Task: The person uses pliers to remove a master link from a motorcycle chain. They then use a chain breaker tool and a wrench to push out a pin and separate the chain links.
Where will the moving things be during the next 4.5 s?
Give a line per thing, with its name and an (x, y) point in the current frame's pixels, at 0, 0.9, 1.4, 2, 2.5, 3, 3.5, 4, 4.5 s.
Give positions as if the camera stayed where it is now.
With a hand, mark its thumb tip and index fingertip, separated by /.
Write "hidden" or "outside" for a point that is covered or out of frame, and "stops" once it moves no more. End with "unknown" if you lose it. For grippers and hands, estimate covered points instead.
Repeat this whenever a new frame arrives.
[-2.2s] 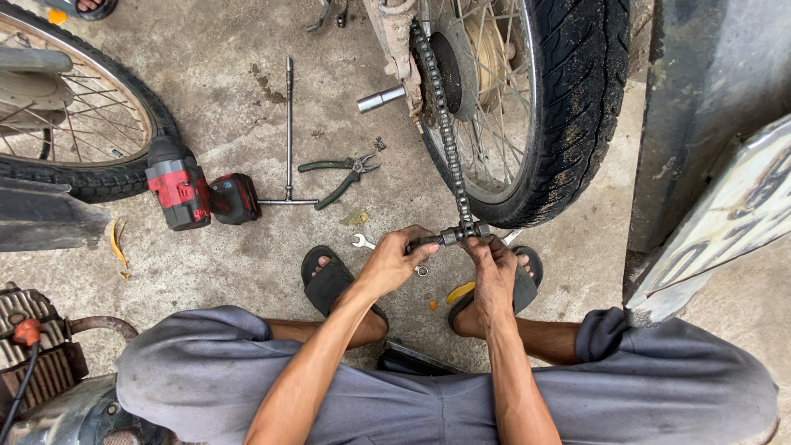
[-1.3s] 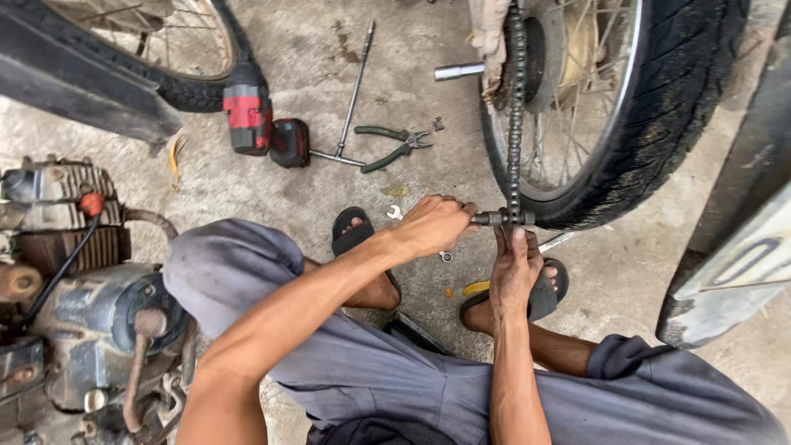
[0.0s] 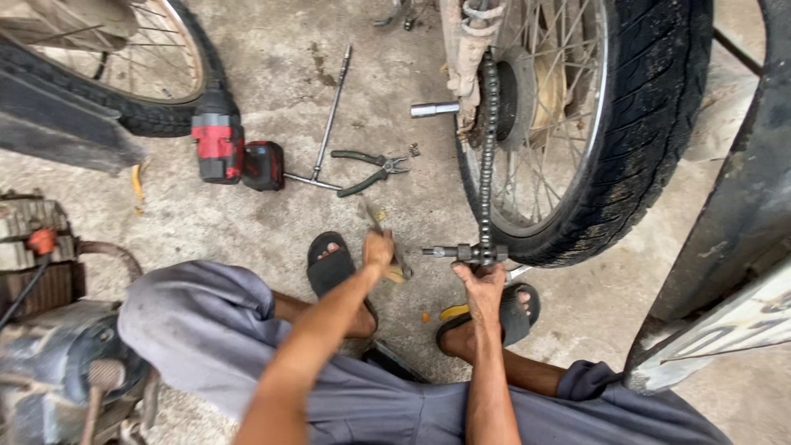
metal chain breaker tool: (476, 255) (480, 258) (478, 257) (486, 243) (481, 256) (470, 260) (461, 264) (466, 258) (477, 253)
silver combination wrench: (386, 242) (424, 283) (428, 291) (441, 308) (413, 293) (401, 301) (387, 284) (397, 294) (411, 307)
motorcycle drive chain: (488, 151) (497, 155) (500, 153) (501, 148) (496, 155) (493, 158) (493, 149) (506, 143) (493, 155)
left hand: (390, 229)/(385, 234) (413, 273)/(403, 288) (431, 302)/(424, 307) (441, 315)/(438, 313) (405, 292)/(405, 303) (416, 287)/(398, 295) (408, 284)/(400, 287) (430, 281)/(421, 263) (399, 321)/(401, 306)
right hand: (450, 260)/(468, 279) (457, 266)/(476, 254) (455, 260)/(469, 258) (473, 249)/(472, 280) (468, 263)/(476, 268) (452, 265)/(469, 274) (451, 259)/(461, 260) (449, 261)/(463, 264) (473, 262)/(475, 282)

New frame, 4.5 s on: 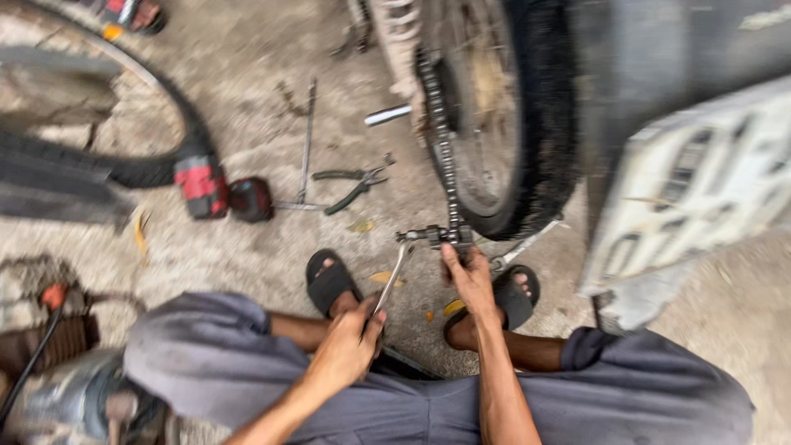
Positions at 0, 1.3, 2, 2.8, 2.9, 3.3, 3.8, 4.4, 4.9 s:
metal chain breaker tool: (447, 236) (442, 242) (438, 240) (452, 239) (451, 241) (446, 244) (438, 248) (469, 245) (469, 250)
silver combination wrench: (386, 294) (396, 282) (422, 266) (403, 280) (401, 281) (406, 285) (419, 264) (367, 289) (368, 226)
motorcycle drive chain: (442, 142) (451, 141) (456, 142) (455, 144) (452, 143) (452, 147) (452, 159) (457, 153) (465, 161)
left hand: (382, 313)/(385, 299) (405, 294)/(409, 308) (441, 256)/(445, 245) (406, 295)/(406, 296) (409, 297)/(410, 302) (414, 292)/(416, 310) (434, 270)/(437, 270) (391, 302)/(400, 294) (395, 250)/(396, 234)
right hand: (445, 245)/(451, 264) (428, 246)/(435, 248) (425, 244)/(427, 264) (446, 249)/(450, 282) (445, 249)/(450, 278) (433, 251)/(441, 255) (427, 252)/(437, 253) (465, 257)/(470, 284) (466, 264)/(450, 265)

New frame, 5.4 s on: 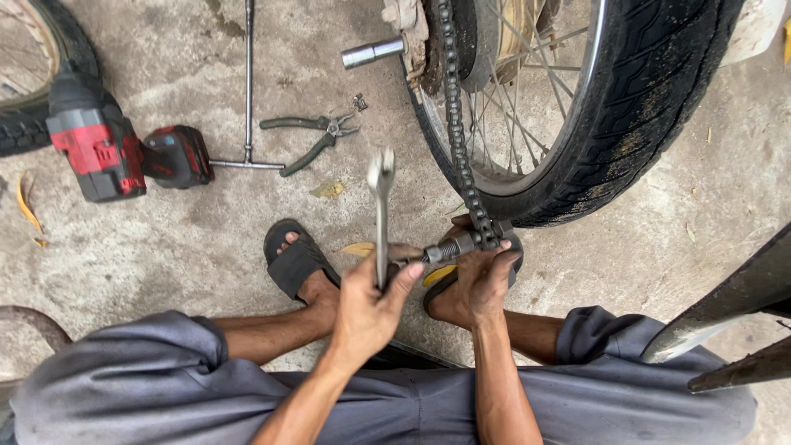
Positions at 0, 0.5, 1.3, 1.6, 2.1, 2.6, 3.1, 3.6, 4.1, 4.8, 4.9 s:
metal chain breaker tool: (467, 244) (470, 232) (461, 230) (452, 233) (438, 224) (448, 238) (450, 237) (437, 222) (438, 225) (446, 240) (452, 237)
silver combination wrench: (382, 235) (379, 249) (379, 234) (376, 230) (416, 290) (424, 278) outside (377, 275) (363, 287) (371, 276) (373, 274)
motorcycle drive chain: (455, 121) (454, 104) (444, 106) (449, 106) (449, 103) (461, 109) (466, 113) (444, 103) (446, 107) (451, 102) (459, 104)
left hand: (417, 270)/(419, 259) (416, 269)/(415, 259) (405, 256)/(408, 246) (386, 259)/(382, 243) (416, 311)/(413, 287) (423, 300)/(420, 293) (425, 389)/(416, 363) (383, 315)/(374, 290) (364, 316)/(369, 299) (383, 297)/(380, 313) (384, 297)/(380, 315)
right hand: (504, 243)/(454, 230) (502, 235)/(469, 213) (484, 229)/(491, 217) (493, 228)/(459, 211) (475, 221)/(440, 255) (485, 235)/(452, 266) (488, 236)/(443, 260) (446, 232)/(434, 246) (439, 236)/(436, 251) (464, 261)/(445, 298) (454, 265)/(454, 302)

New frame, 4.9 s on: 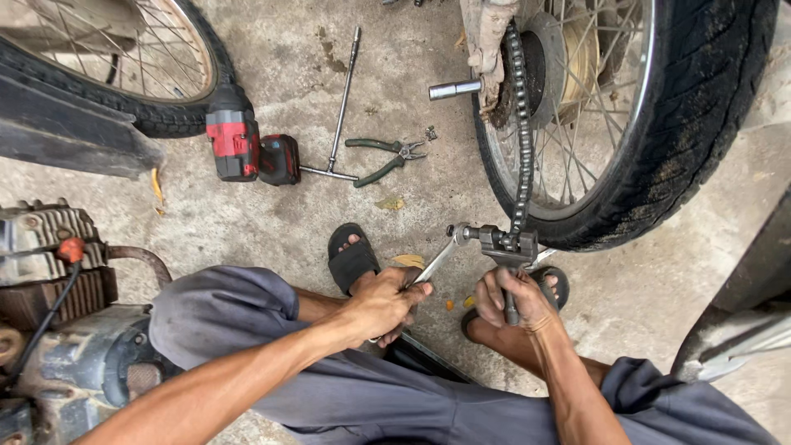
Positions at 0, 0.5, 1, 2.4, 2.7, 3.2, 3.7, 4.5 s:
metal chain breaker tool: (504, 245) (488, 245) (477, 239) (506, 241) (497, 245) (484, 242) (515, 236) (510, 241)
silver combination wrench: (428, 271) (428, 278) (445, 275) (417, 260) (415, 262) (438, 262) (451, 262) (429, 248)
left hand: (435, 291)/(428, 308) (433, 296)/(424, 310) (451, 292)/(455, 281) (409, 273)/(412, 281) (406, 275)/(410, 283) (478, 302)/(472, 312) (442, 286)/(444, 286) (420, 252)/(414, 260)
right hand: (503, 269)/(499, 304) (470, 275)/(490, 303) (454, 270)/(472, 295) (493, 258)/(505, 289) (486, 260)/(494, 291) (460, 263)/(460, 297) (507, 255)/(503, 289) (502, 257)/(508, 284)

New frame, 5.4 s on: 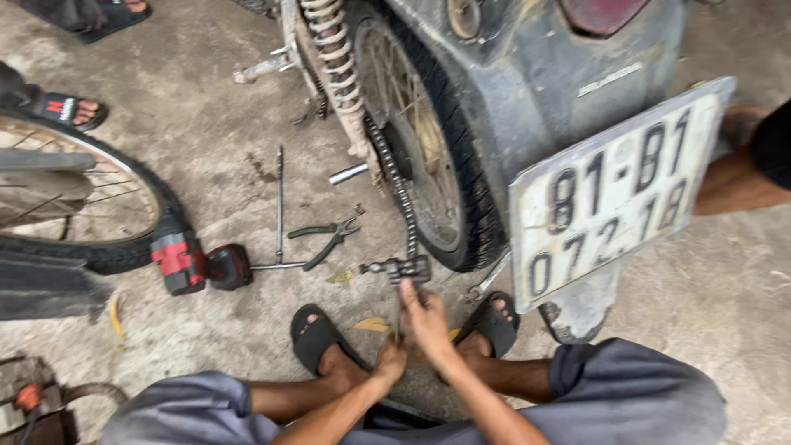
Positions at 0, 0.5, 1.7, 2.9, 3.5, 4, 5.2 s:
metal chain breaker tool: (405, 269) (424, 273) (395, 283) (420, 268) (415, 264) (422, 262) (422, 274)
silver combination wrench: (399, 316) (348, 323) (370, 331) (344, 282) (338, 267) (350, 262) (330, 290)
left hand: (410, 334)/(409, 328) (337, 353)/(337, 349) (378, 359)/(380, 368) (359, 270)/(374, 278) (381, 272)/(382, 273) (368, 265)/(365, 263) (313, 294)/(315, 307)
right hand: (408, 276)/(418, 307) (421, 285)/(440, 307) (392, 299)/(415, 320) (430, 270)/(424, 303) (418, 265)/(420, 296) (418, 263)/(421, 293) (407, 285)/(424, 288)

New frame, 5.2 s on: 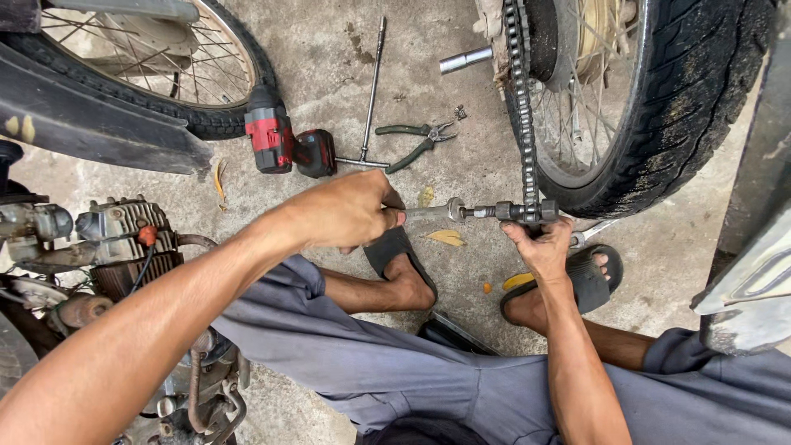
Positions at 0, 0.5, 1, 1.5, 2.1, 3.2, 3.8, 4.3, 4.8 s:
metal chain breaker tool: (519, 214) (514, 215) (475, 221) (493, 221) (508, 226) (500, 221) (506, 222) (500, 217) (507, 216)
silver combination wrench: (413, 214) (422, 211) (435, 230) (427, 198) (426, 191) (435, 169) (456, 231) (431, 213) (450, 207)
motorcycle drive chain: (524, 109) (518, 107) (496, 112) (508, 107) (511, 111) (507, 108) (514, 104) (507, 105) (530, 100)
left hand: (395, 216)/(393, 229) (403, 207)/(397, 217) (445, 213)/(451, 215) (402, 186)/(398, 194) (406, 181)/(408, 183) (417, 130)/(420, 128) (459, 244)/(467, 233) (403, 224)/(398, 231) (470, 204)/(467, 203)
right hand: (498, 223)/(517, 230) (496, 223)/(512, 231) (466, 219)/(467, 255) (476, 227)/(489, 264) (498, 225)/(496, 267) (485, 222)/(497, 262) (494, 220)/(494, 263) (485, 220)/(492, 253) (477, 216)/(480, 252)

